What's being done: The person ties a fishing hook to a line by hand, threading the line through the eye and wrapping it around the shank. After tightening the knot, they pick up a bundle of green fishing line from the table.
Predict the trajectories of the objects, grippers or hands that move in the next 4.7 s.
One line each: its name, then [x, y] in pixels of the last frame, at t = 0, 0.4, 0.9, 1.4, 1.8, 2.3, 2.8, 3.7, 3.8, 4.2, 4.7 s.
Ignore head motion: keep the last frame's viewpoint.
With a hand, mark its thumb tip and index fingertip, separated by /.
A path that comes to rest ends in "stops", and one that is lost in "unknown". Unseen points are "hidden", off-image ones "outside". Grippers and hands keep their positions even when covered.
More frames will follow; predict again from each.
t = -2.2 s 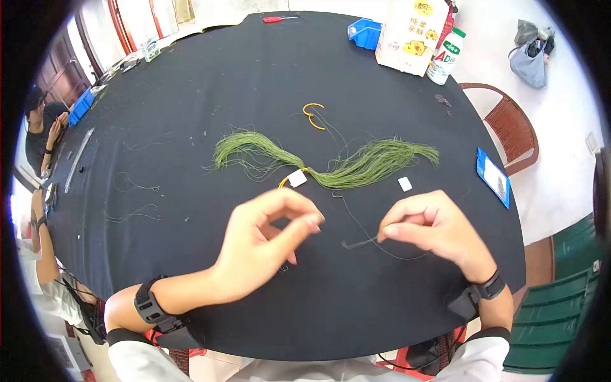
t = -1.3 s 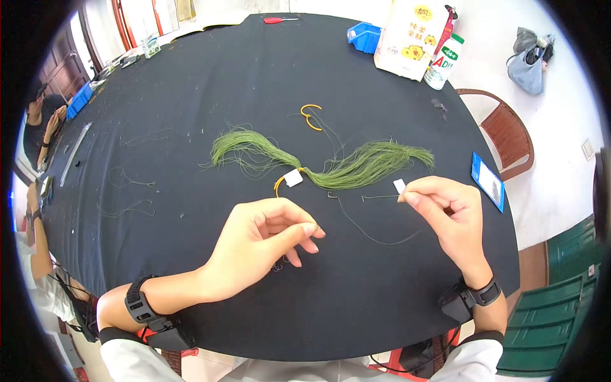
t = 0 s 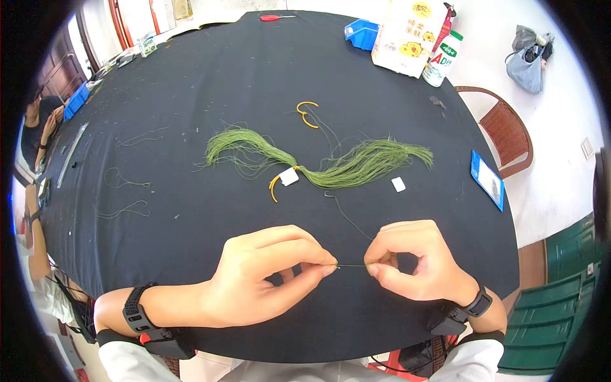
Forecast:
single green fishing line strand: [370, 240] [355, 227] [361, 234] [363, 233] [363, 232] [389, 226] stops
left hand: [318, 272]/[330, 261] [320, 268]/[333, 261] [316, 274]/[330, 266] [320, 273]/[331, 265] [319, 272]/[331, 260] [322, 275]/[330, 264] [325, 281]/[334, 268] [316, 275]/[327, 269] [318, 276]/[329, 271] [323, 282]/[335, 270] [322, 274]/[330, 268]
right hand: [374, 274]/[372, 268] [349, 276]/[337, 252] [348, 276]/[345, 278] [347, 271]/[338, 275] [348, 267]/[340, 273] [346, 273]/[340, 275] [348, 267]/[340, 274] [346, 269]/[337, 277] stops

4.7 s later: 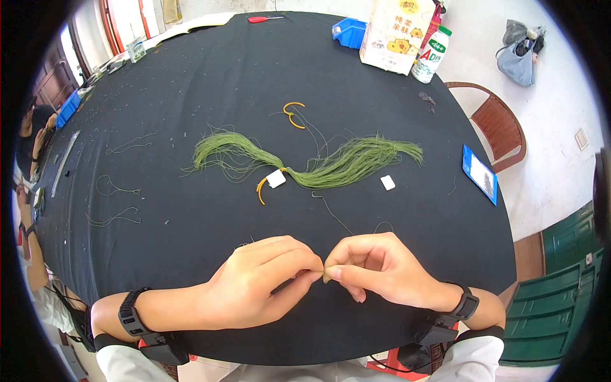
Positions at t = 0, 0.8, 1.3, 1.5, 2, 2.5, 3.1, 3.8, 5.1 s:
single green fishing line strand: [378, 225] [364, 247] [362, 248] [353, 248] [330, 258] [328, 275] [324, 283] [323, 282] [323, 300]
small metal fishing hook: [316, 195] [316, 195] [315, 197] [315, 195] [323, 231] [321, 234] [322, 236] [322, 244] [322, 274]
left hand: [311, 276]/[318, 270] [308, 273]/[312, 267] [306, 266]/[309, 260] [300, 242]/[307, 238] [296, 235]/[306, 236] [300, 247]/[305, 244] [302, 246]/[302, 243] [306, 253]/[308, 245] [308, 273]/[317, 269]
right hand: [332, 274]/[325, 278] [341, 198]/[334, 190] [323, 195]/[320, 188] [323, 192]/[322, 184] [327, 230]/[332, 226] [325, 235]/[331, 231] [325, 238]/[332, 234] [330, 237]/[329, 232] [323, 275]/[305, 286]

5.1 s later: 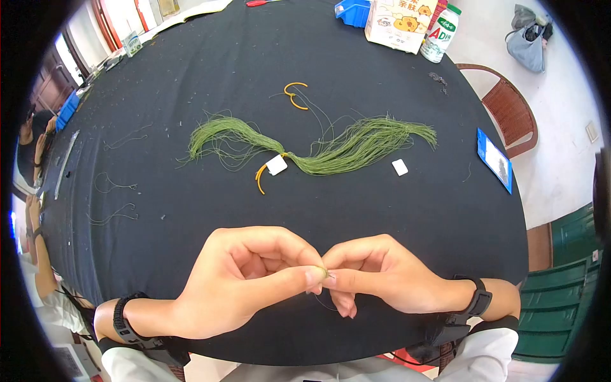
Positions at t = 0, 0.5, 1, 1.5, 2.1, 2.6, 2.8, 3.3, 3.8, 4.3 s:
single green fishing line strand: [327, 305] [350, 309] [329, 248] [329, 249] [333, 242] [332, 236] [333, 233] [326, 290] [328, 246] [337, 235]
small metal fishing hook: [327, 274] [321, 261] [319, 256] [321, 258] [325, 269] [328, 276] [330, 282] [329, 284] [322, 274] [329, 277]
left hand: [309, 275]/[321, 270] [296, 268]/[309, 259] [297, 261]/[307, 251] [300, 266]/[310, 256] [304, 274]/[315, 266] [308, 278]/[316, 271] [309, 281]/[317, 277] [307, 286]/[316, 278] [302, 276]/[308, 266] [301, 282]/[312, 272]
right hand: [327, 275]/[308, 287] [324, 284]/[311, 290] [336, 278]/[324, 279] [335, 275]/[321, 269] [345, 274]/[339, 274] [349, 261]/[340, 258] [344, 263]/[337, 258] [325, 280]/[309, 279] [320, 307]/[310, 297] [352, 280]/[350, 268]

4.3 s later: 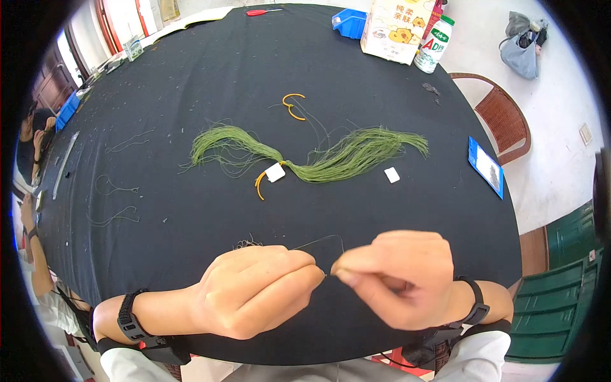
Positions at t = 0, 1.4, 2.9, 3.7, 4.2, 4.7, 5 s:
single green fishing line strand: [332, 236] [331, 256] [336, 266] [327, 242] [317, 245] [320, 257] [328, 258]
small metal fishing hook: [325, 275] [323, 270] [326, 278] [335, 285] [332, 281] [327, 278] [323, 270]
left hand: [299, 280]/[309, 270] [300, 276]/[308, 267] [302, 283]/[313, 273] [304, 289]/[320, 285] [307, 281]/[319, 278] [301, 279]/[310, 270] [299, 275]/[304, 265]
right hand: [347, 276]/[344, 265] [336, 300]/[330, 294] [340, 307]/[335, 300] [347, 258]/[340, 249] [337, 265]/[326, 260] [328, 291]/[317, 283] [325, 300]/[323, 292]

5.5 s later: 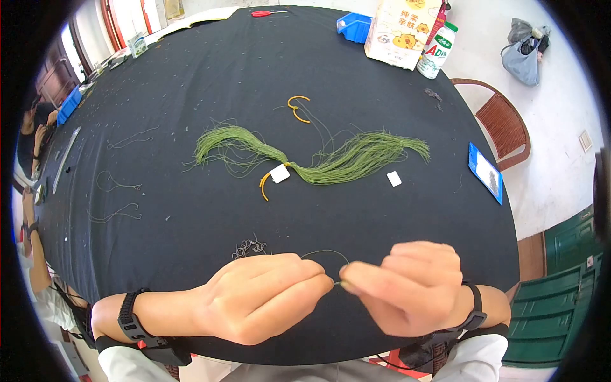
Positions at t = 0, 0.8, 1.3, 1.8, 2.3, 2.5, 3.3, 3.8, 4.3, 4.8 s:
single green fishing line strand: [332, 251] [333, 306] [331, 265] [335, 275] [335, 309] [329, 283] [337, 285] [354, 306] [339, 289] [342, 301]
small metal fishing hook: [337, 284] [332, 282] [330, 274] [336, 289] [332, 283] [330, 273] [337, 293] [340, 285] [336, 287] [337, 294]
left hand: [308, 285]/[320, 280] [306, 282]/[316, 276] [305, 279]/[317, 271] [310, 289]/[320, 284] [308, 281]/[318, 275] [306, 277]/[315, 270] [309, 291]/[319, 287] [321, 284]/[325, 282] [316, 284]/[321, 277] [320, 295]/[326, 286]
right hand: [356, 278]/[348, 269] [333, 294]/[322, 287] [343, 298]/[338, 293] [344, 266]/[335, 255] [328, 300]/[319, 293] [330, 305]/[321, 299] [342, 270]/[334, 263] [333, 280]/[320, 279] [346, 273]/[330, 279] [343, 289]/[331, 292]

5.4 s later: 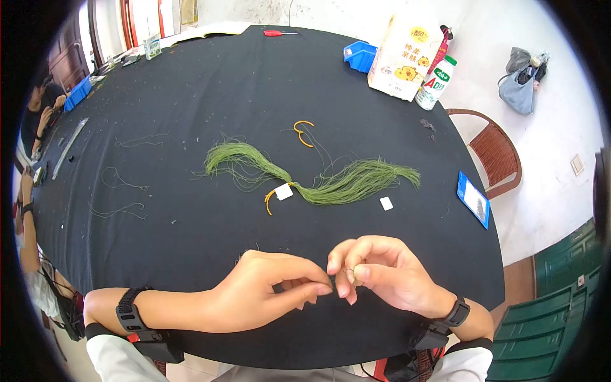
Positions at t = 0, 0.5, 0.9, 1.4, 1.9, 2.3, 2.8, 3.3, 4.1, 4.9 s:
single green fishing line strand: [337, 283] [336, 276] [341, 283] [342, 299] [346, 313] [343, 311] [343, 310] [332, 303] [329, 302] [334, 297]
small metal fishing hook: [354, 276] [357, 267] [358, 266] [380, 233] [330, 289] [326, 287] [326, 282] [325, 277] [320, 270] [323, 274]
left hand: [320, 294]/[324, 287] [320, 298]/[328, 287] [321, 304]/[329, 293] [316, 360]/[304, 349] [319, 303]/[325, 286] [315, 295]/[321, 285] [312, 286]/[317, 277] [309, 280]/[318, 274] [304, 273]/[308, 267] [314, 279]/[314, 274]
right hand: [361, 271]/[348, 275] [366, 262]/[353, 267] [364, 260]/[360, 267] [389, 224]/[378, 230] unknown

